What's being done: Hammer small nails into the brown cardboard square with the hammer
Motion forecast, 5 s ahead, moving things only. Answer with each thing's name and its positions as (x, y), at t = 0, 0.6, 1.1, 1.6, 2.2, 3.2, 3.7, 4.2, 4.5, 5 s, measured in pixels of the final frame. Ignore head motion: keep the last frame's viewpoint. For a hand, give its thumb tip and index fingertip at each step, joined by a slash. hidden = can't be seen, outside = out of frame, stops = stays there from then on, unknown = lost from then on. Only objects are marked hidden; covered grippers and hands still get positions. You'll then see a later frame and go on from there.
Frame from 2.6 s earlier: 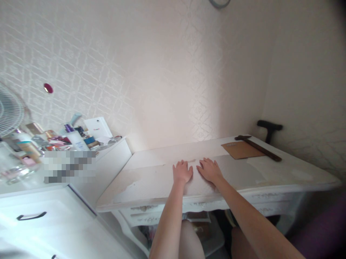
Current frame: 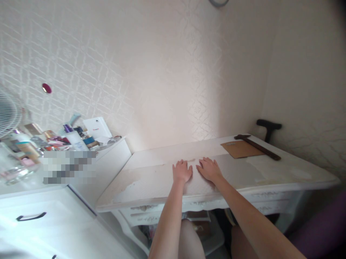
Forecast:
right hand: (198, 166)/(200, 162) (198, 166)/(200, 162) (198, 166)/(199, 162) (198, 166)/(200, 162) (198, 166)/(199, 162) (216, 171)/(208, 158) unknown

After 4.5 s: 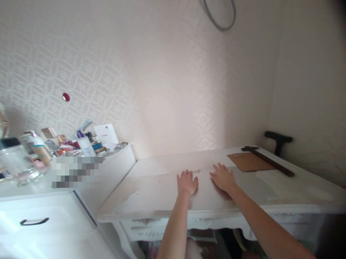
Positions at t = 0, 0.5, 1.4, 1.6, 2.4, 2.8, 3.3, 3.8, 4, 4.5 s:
right hand: (212, 171)/(214, 164) (213, 176)/(214, 172) stops

